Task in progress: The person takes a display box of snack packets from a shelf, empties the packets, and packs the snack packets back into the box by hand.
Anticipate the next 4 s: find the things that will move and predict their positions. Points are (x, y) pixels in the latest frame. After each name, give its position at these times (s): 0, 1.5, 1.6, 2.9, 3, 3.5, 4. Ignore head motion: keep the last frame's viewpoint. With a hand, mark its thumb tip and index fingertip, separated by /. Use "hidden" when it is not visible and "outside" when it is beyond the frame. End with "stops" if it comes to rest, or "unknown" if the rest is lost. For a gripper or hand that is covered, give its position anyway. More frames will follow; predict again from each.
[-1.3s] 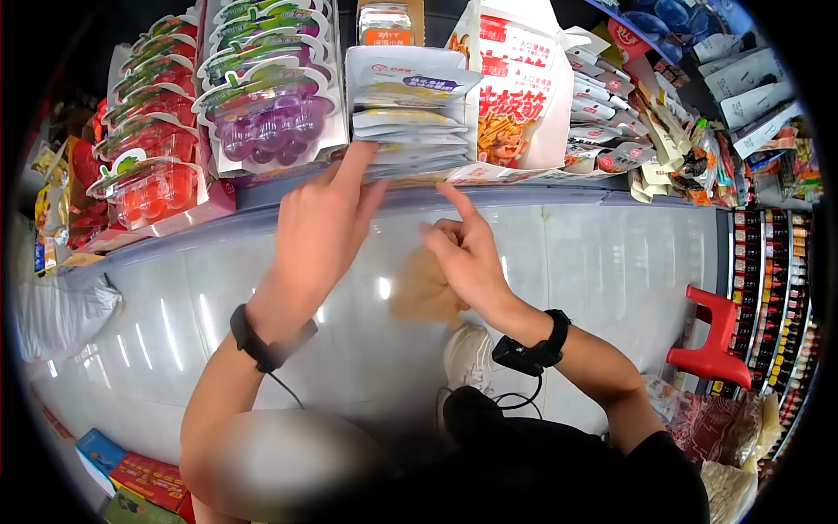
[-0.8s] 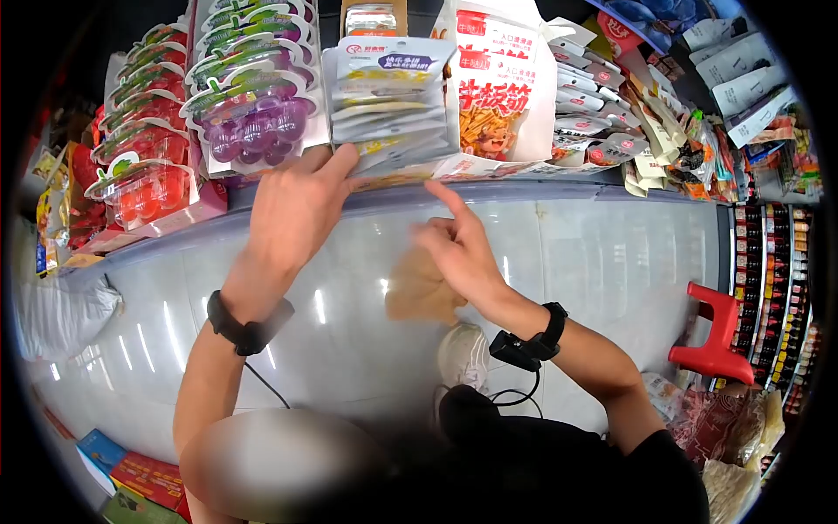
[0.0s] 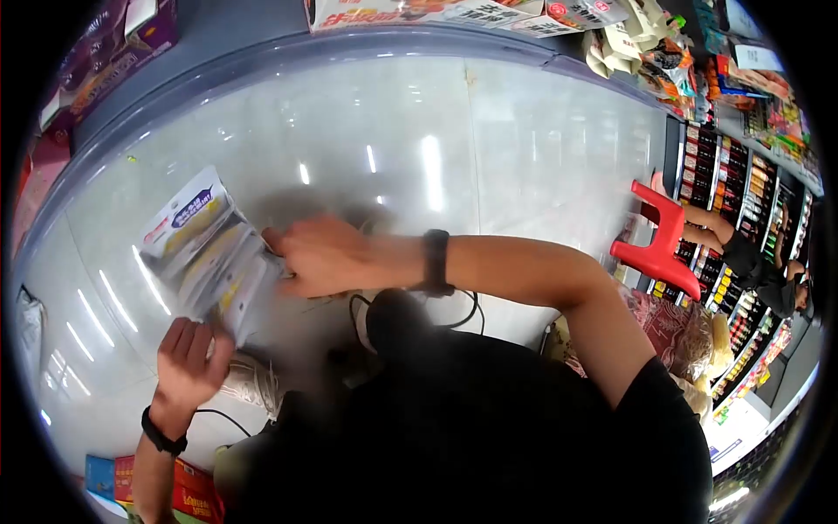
yellow and white cardboard display box: (233, 291) (180, 289) stops
stack of snack packets: (207, 249) (212, 315) (210, 317) (211, 321) (210, 320) (202, 318) (203, 319)
left hand: (212, 343)/(216, 337) (227, 326)/(207, 292) (221, 325)/(201, 295) (197, 322)/(194, 311) (193, 319)/(189, 309) (198, 322)/(190, 310) (176, 301)/(164, 300)
right hand: (284, 284)/(282, 248) (297, 294)/(307, 280) (297, 295)/(306, 279) (257, 308)/(256, 297) (250, 295)/(250, 290) (235, 295)/(241, 276) (232, 285)/(233, 275)

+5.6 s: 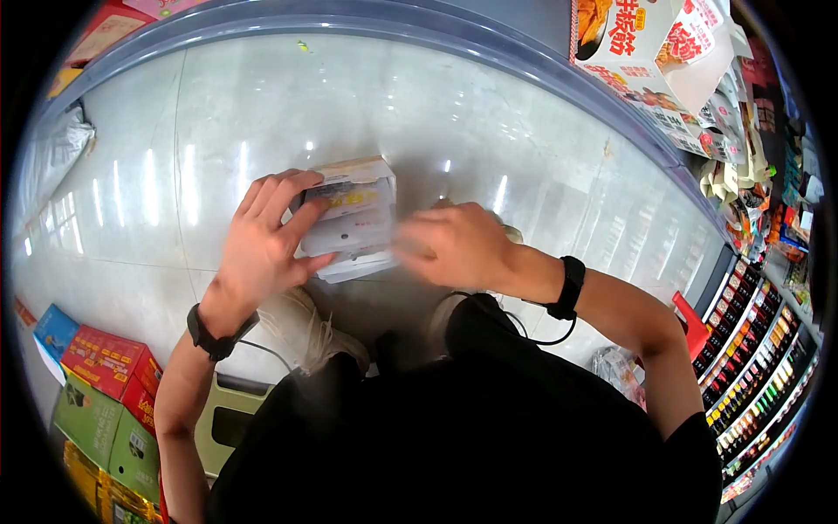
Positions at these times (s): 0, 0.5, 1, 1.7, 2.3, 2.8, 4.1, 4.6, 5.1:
yellow and white cardboard display box: (350, 187) (350, 187) (345, 179) (348, 179) (344, 183) (348, 177) (349, 195) (377, 224) (367, 215)
stack of snack packets: (351, 231) (352, 231) (360, 208) (360, 206) (366, 210) (363, 201) (171, 173) (251, 153) (228, 140)
left hand: (315, 244)/(324, 204) (343, 285)/(346, 229) (350, 259)/(368, 202) (350, 259)/(372, 189) (335, 252)/(378, 178) (355, 243)/(368, 179) (135, 231)/(151, 187) (197, 175)/(206, 175) (242, 166)/(207, 121)
right hand: (404, 254)/(405, 242) (397, 278)/(419, 250) (395, 259)/(420, 242) (393, 259)/(417, 250) (397, 238)/(411, 230) (399, 242)/(414, 238) (383, 218)/(418, 234) (419, 201)/(435, 221) (425, 205)/(446, 217)

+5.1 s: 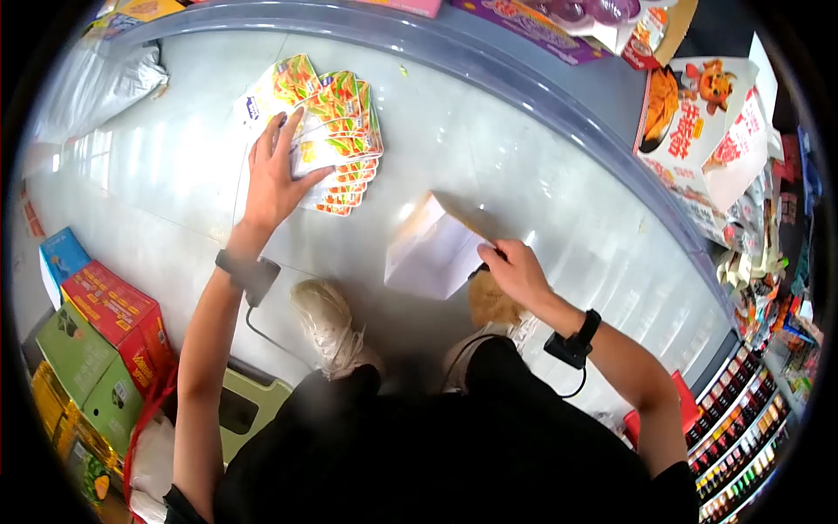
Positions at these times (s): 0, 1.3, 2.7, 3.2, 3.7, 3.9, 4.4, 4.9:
yellow and white cardboard display box: (436, 246) (467, 245) (383, 234) (366, 205) (378, 214) (361, 215) (392, 270) (346, 221)
stack of snack packets: (318, 138) (321, 120) stops
brown cleaning cloth: (495, 300) hidden hidden (453, 233) (529, 161) (569, 179) (539, 201) (484, 241)
left hand: (322, 167)/(301, 112) (433, 260)/(431, 210) (329, 175)/(382, 152) (297, 148)/(364, 145) (308, 192)/(350, 186) (292, 188)/(346, 190) (347, 232)/(371, 210) (280, 185)/(363, 179)
right hand: (482, 249)/(495, 263) (445, 287)/(430, 262) (383, 285)/(366, 249) (405, 256)/(400, 197) (511, 176)/(525, 156) (516, 196)/(537, 162) (410, 231)/(385, 229) (444, 265)/(432, 200)

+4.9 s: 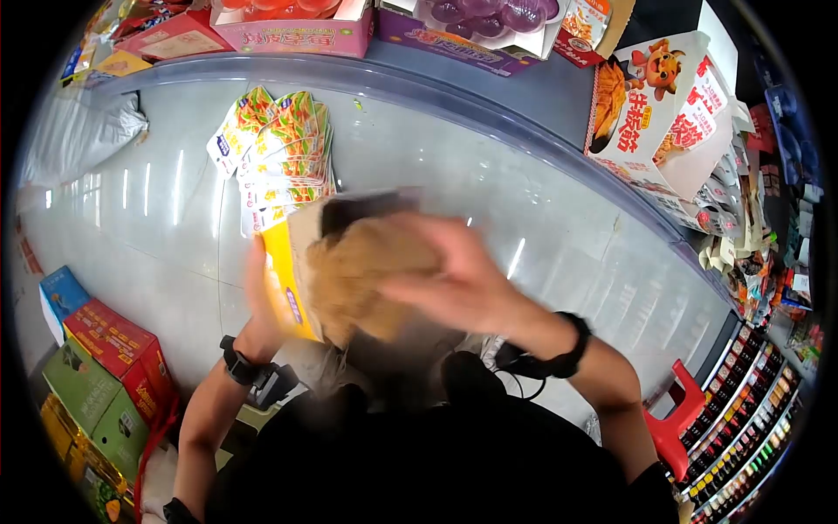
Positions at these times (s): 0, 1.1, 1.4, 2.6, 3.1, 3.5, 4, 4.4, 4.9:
yellow and white cardboard display box: (308, 255) (401, 271) stops
brown cleaning cloth: (367, 275) (457, 226) (507, 209) (507, 216) stops
white and yellow snack packet: (236, 130) (236, 130) (236, 130) (244, 119) (274, 160) (424, 312) (408, 323) (416, 299) (399, 274)
left hand: (248, 228)/(322, 215) (338, 229)/(344, 201) (285, 215)/(278, 193) (230, 169)/(235, 129) (213, 186)/(222, 170) (358, 351)/(386, 353) (371, 331)/(397, 310) (378, 324)/(405, 314) (373, 318)/(400, 304)
right hand: (381, 290)/(368, 233) (467, 222)/(454, 206) (509, 228)/(521, 201) (464, 236)/(488, 252) (449, 241)/(459, 247) (509, 242)/(438, 210) (435, 318)/(419, 304) (430, 317)/(407, 287) (423, 290)/(404, 252)

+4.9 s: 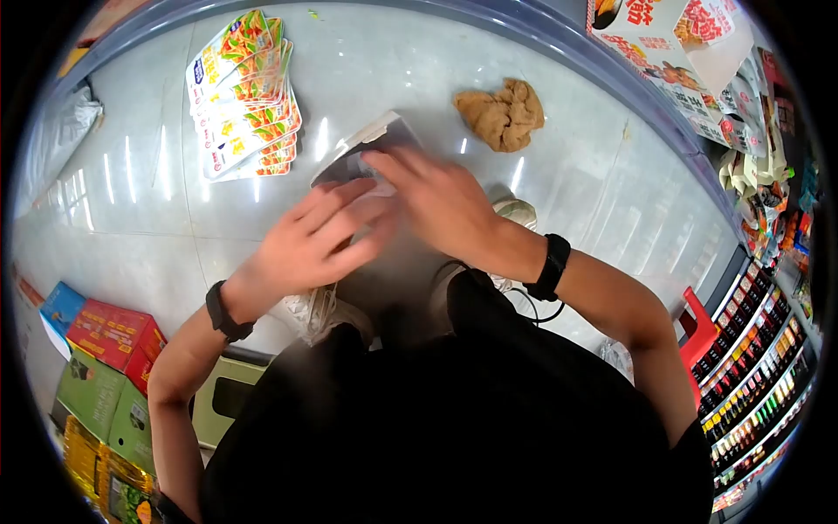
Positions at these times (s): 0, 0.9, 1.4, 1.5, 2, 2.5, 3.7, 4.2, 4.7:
yellow and white cardboard display box: (369, 151) (392, 155) (384, 156) (384, 142) (365, 147) (373, 139) stops
white and yellow snack packet: (375, 183) (368, 139) (365, 129) (366, 127) (376, 152) (368, 164) (374, 140) (367, 138) (364, 124)
left hand: (350, 241)/(377, 219) (341, 146)/(346, 136) (340, 145)/(363, 96) (341, 141)/(361, 102) (212, 100)/(197, 73) (308, 165)/(308, 119) (362, 206)/(351, 164) (349, 184)/(343, 152) (333, 169)/(321, 153)
right hand: (406, 200)/(377, 156) (391, 204)/(372, 162) (376, 201)/(369, 167) (377, 197)/(369, 163) (376, 200)/(380, 185) (402, 175)/(389, 159) (380, 196)/(365, 165) (378, 188)/(374, 160) (381, 182)/(358, 137)

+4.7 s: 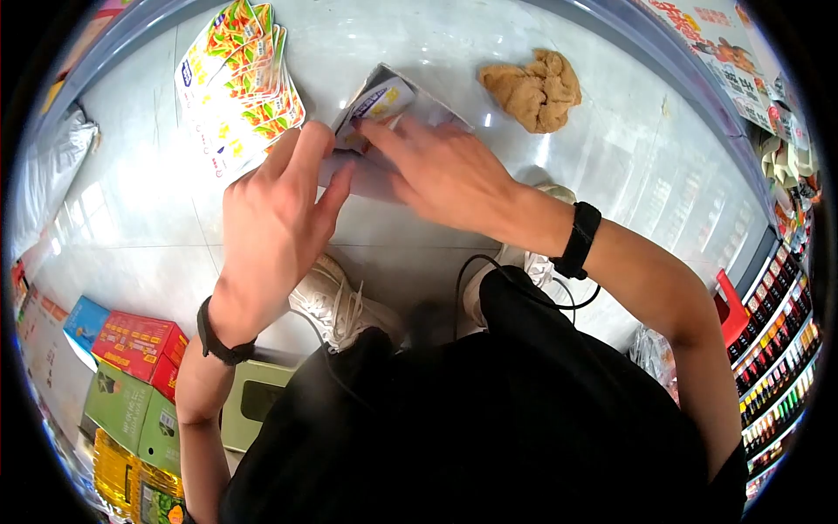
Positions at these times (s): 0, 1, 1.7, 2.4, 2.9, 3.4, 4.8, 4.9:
yellow and white cardboard display box: (393, 128) (393, 128) (393, 128) (393, 128) (393, 128) (393, 128) (366, 118) (367, 118)
white and yellow snack packet: (221, 52) (226, 47) (250, 137) (379, 235) (412, 159) (381, 137) (367, 105) (366, 104)
left hand: (341, 169)/(324, 153) (223, 78)/(211, 46) (142, 159)/(132, 144) (342, 268)/(352, 235) (378, 232)/(393, 199) (340, 181)/(345, 153) (345, 198)/(343, 175) (287, 164)/(271, 154)
right hand: (402, 176)/(370, 126) (405, 190)/(426, 192) (406, 27)/(383, 54) (427, 220)/(399, 194) (455, 155)/(438, 152) (428, 157)/(440, 116) (383, 179)/(368, 108) (381, 183)/(373, 113)

